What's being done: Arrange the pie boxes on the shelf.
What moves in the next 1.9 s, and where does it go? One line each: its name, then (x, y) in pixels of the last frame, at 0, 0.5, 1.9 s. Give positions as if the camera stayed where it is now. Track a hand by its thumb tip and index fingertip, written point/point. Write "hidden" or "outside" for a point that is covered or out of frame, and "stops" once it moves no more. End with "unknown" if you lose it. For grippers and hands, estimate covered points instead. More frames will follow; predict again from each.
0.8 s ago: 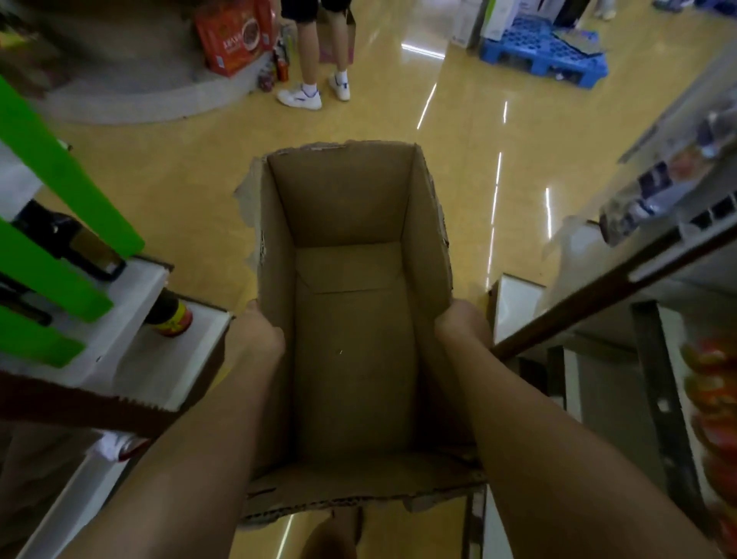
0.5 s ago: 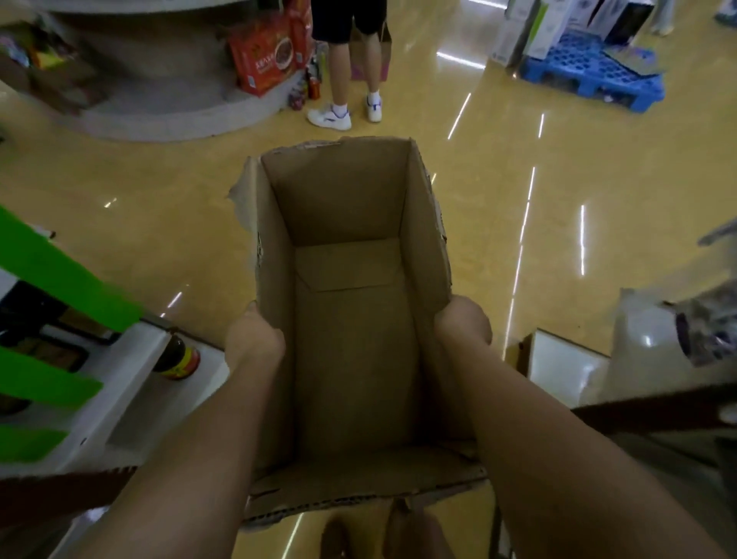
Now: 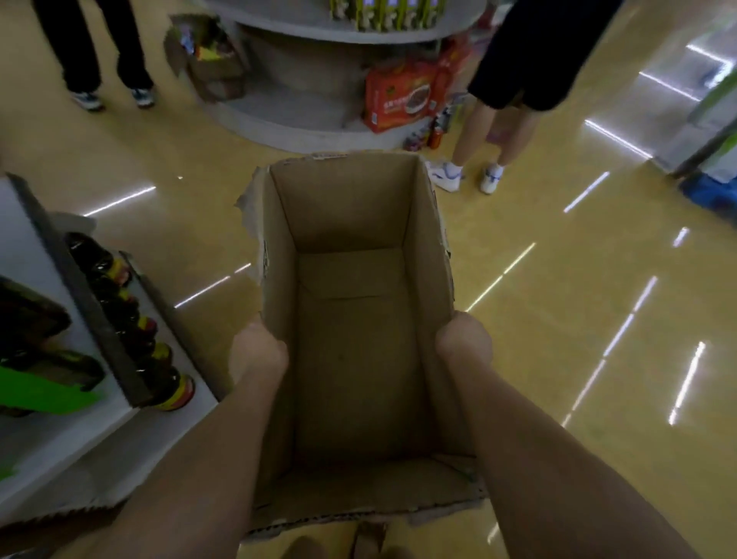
empty open cardboard box: (357, 340) (299, 231) (258, 235)
left hand: (267, 343)/(260, 330) (229, 249)/(228, 243) (223, 248)/(217, 247)
right hand: (456, 327)/(447, 323) (367, 203)/(367, 205) (292, 213)/(293, 215)

